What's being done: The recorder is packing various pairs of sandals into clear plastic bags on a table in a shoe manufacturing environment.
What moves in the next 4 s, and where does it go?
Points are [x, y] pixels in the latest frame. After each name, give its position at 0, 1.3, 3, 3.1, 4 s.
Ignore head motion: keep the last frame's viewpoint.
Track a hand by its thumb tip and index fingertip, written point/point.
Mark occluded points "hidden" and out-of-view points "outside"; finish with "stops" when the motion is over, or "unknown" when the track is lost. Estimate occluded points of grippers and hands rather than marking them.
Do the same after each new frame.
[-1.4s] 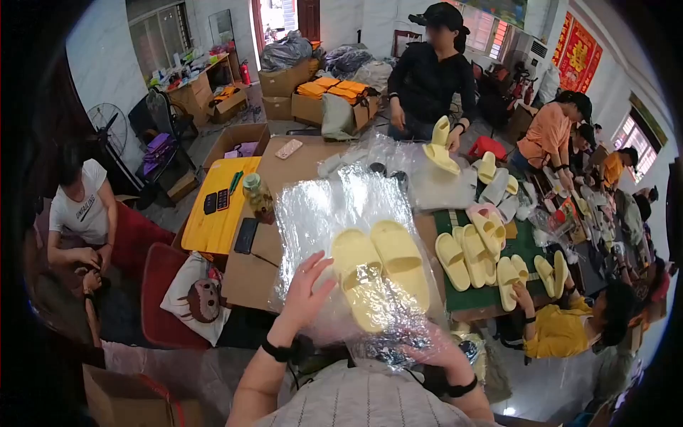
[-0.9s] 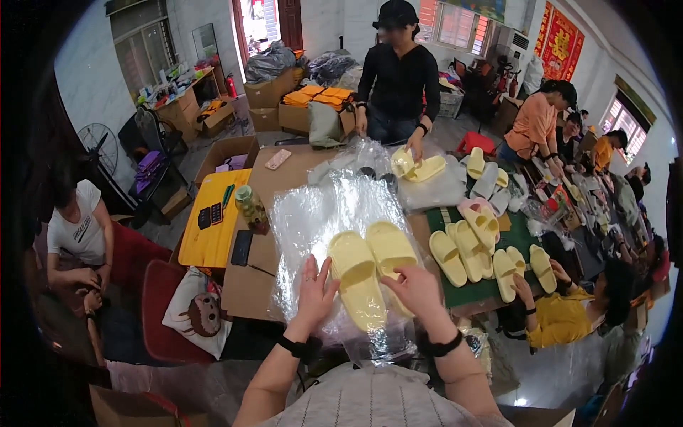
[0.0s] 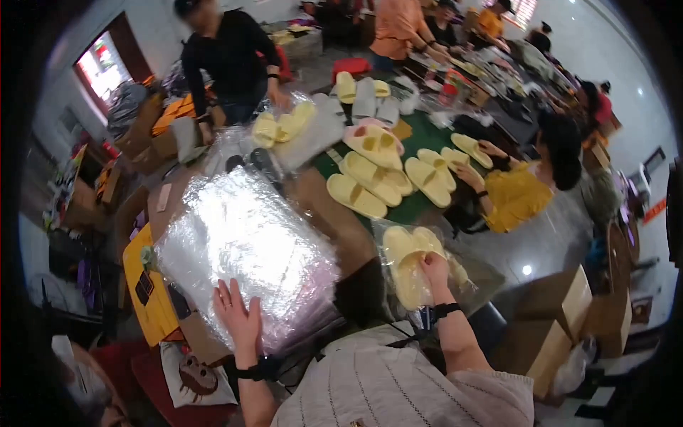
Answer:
yellow sandal pair in clear bag: [416, 265] [405, 281] hidden hidden [422, 281]
pair of yellow sandals: [377, 145] [377, 145] [231, 202] [226, 214] [231, 265]
left hand: [256, 301]/[233, 280] [244, 309]/[226, 289] [266, 299]/[238, 283] [267, 298]/[239, 282] [240, 324]/[225, 301]
right hand: [418, 258]/[425, 261] [411, 283]/[412, 275] [289, 206]/[282, 194] [272, 220]/[269, 210] [409, 315]/[408, 311]

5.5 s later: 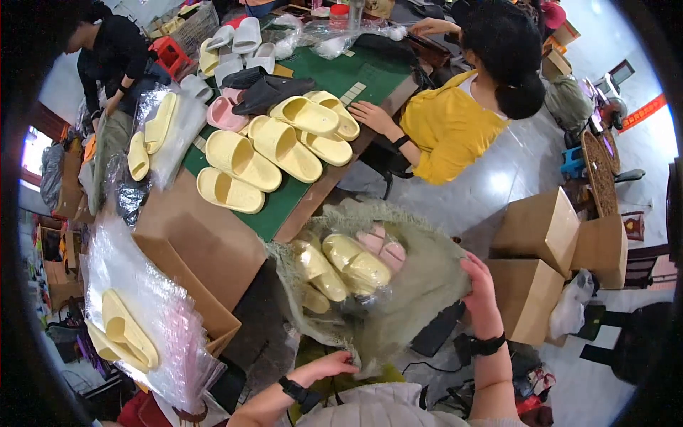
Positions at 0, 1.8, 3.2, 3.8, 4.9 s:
green woven sack: [379, 288] [335, 279] [374, 268] [361, 272] [279, 365]
left hand: [358, 367]/[360, 361] [274, 369]/[266, 343] [362, 335]/[366, 324] [357, 363]/[362, 347] [167, 379]/[147, 370]
right hand: [462, 263]/[455, 251] [453, 145]/[440, 143] [439, 249]/[442, 238] [437, 219]/[443, 210] [194, 387]/[185, 372]

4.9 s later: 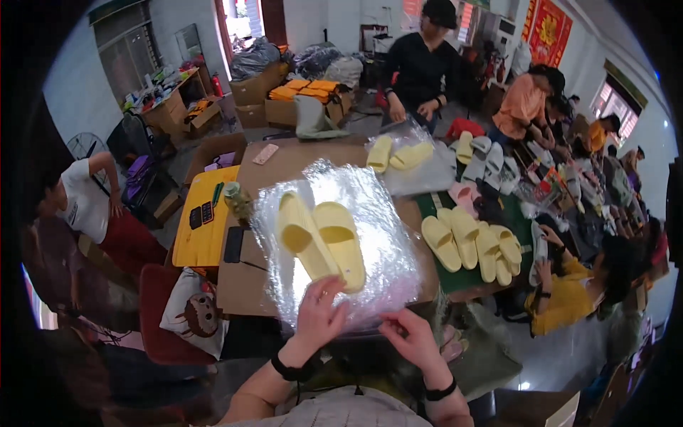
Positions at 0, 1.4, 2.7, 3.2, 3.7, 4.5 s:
pair of yellow sandals: [320, 241] [338, 238] [390, 316] [413, 305] [396, 324] [403, 309]
clear plastic bag: hidden hidden [345, 236] [336, 252] [356, 278] [356, 285]
left hand: [349, 307]/[345, 287] [323, 292]/[308, 270] [341, 268]/[343, 266] [355, 291]/[348, 271] [349, 266]/[353, 270] [351, 272]/[363, 265]
right hand: [381, 330]/[383, 316] [337, 235]/[350, 236] [397, 329]/[407, 322] [410, 309]/[424, 311] [407, 335]/[418, 329] [401, 315]/[414, 314]

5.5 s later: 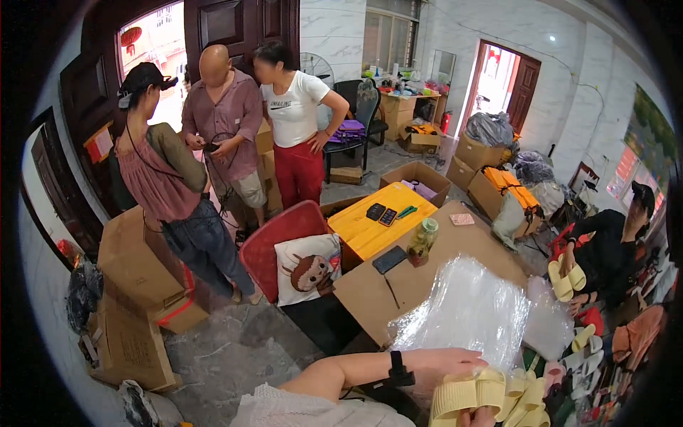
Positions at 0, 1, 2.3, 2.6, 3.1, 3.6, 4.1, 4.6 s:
pair of yellow sandals: [475, 398] [499, 360] [513, 348] [512, 355] outside outside outside outside
pair of yellow sandals: [527, 401] [527, 401] [527, 401] [527, 401] [527, 401] [527, 401] [530, 393] [560, 388]
clear plastic bag: [470, 358] [505, 356] [498, 354] [505, 361] outside outside outside outside
left hand: [473, 369]/[484, 367] [454, 401]/[475, 403] [439, 343]/[445, 319] [437, 345]/[443, 323] [430, 339]/[440, 318] [428, 336]/[439, 318] [425, 341]/[437, 322] [432, 346]/[440, 324]
right hand: [465, 414]/[473, 413] [477, 370]/[468, 375] [478, 345]/[483, 352] [484, 352]/[487, 359] outside outside [518, 395]/[516, 399] [559, 394]/[558, 392]

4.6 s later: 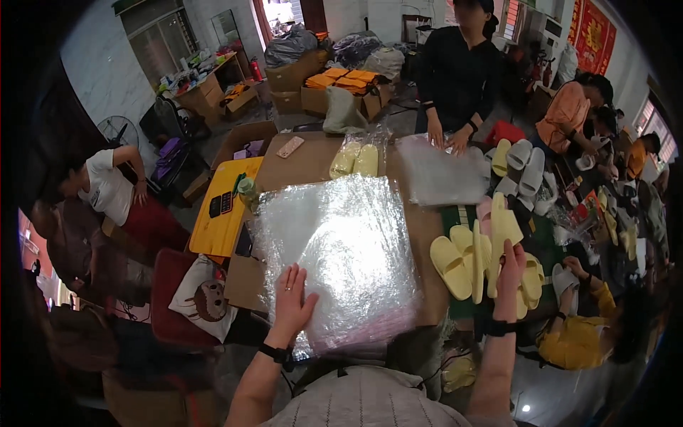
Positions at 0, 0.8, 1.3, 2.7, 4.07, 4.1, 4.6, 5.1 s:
pair of yellow sandals: [495, 243] [315, 267] [332, 277] [416, 344] [348, 265] [348, 263] [328, 275] [341, 265]
clear plastic bag: hidden hidden hidden [333, 268] [331, 268] [335, 267] [330, 288] [342, 279]
left hand: [313, 295]/[302, 271] [326, 292]/[311, 270] [326, 295]/[315, 271] [338, 307]/[341, 296] [368, 343]/[374, 332] [362, 343]/[370, 331] [314, 312]/[313, 288] [322, 288]/[303, 257]
right hand: [507, 241]/[505, 238] [309, 266]/[318, 260] [332, 300]/[345, 292] [436, 353]/[437, 344] [361, 295]/[365, 286] [359, 293]/[363, 282] [341, 343]/[339, 319] [339, 269]/[356, 263]

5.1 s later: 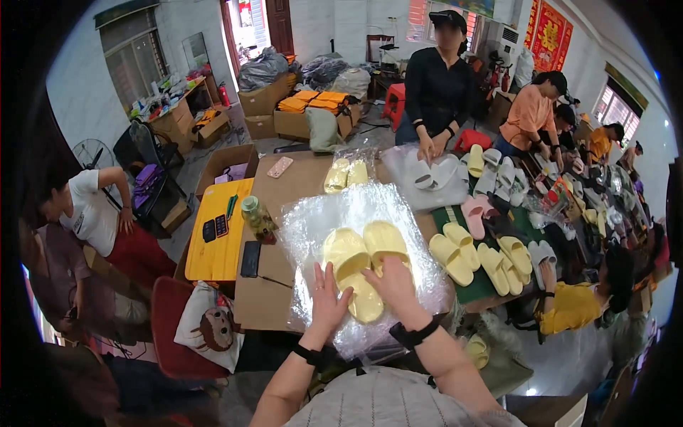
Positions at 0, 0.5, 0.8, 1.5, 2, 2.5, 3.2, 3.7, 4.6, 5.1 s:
pair of yellow sandals: [369, 265] [404, 273] [464, 322] [476, 343] [476, 343] [476, 343] [476, 343] [476, 343] hidden hidden
pair of yellow sandals: [498, 270] [498, 270] [498, 270] [498, 270] [501, 266] [514, 217] [374, 261] [354, 271] [362, 269] [431, 277]
clear plastic bag: [370, 278] [405, 283] [462, 329] [476, 343] [476, 343] [476, 343] [476, 343] [476, 343] hidden hidden
left hand: [352, 291]/[328, 265] [348, 297]/[328, 270] [338, 295]/[324, 268] [334, 293]/[323, 270] [336, 298]/[324, 273] [342, 297]/[325, 274] [355, 292]/[332, 271] [355, 295]/[340, 274] [357, 291]/[335, 271] [357, 302]/[339, 271]
right hand: [367, 269]/[380, 261] [408, 276]/[415, 275] [472, 324]/[473, 325] [488, 328]/[494, 326] [472, 263]/[476, 272] [501, 230]/[498, 224] [396, 242]/[397, 227] [342, 287]/[348, 277] [380, 261]/[390, 262] [448, 278]/[454, 284]

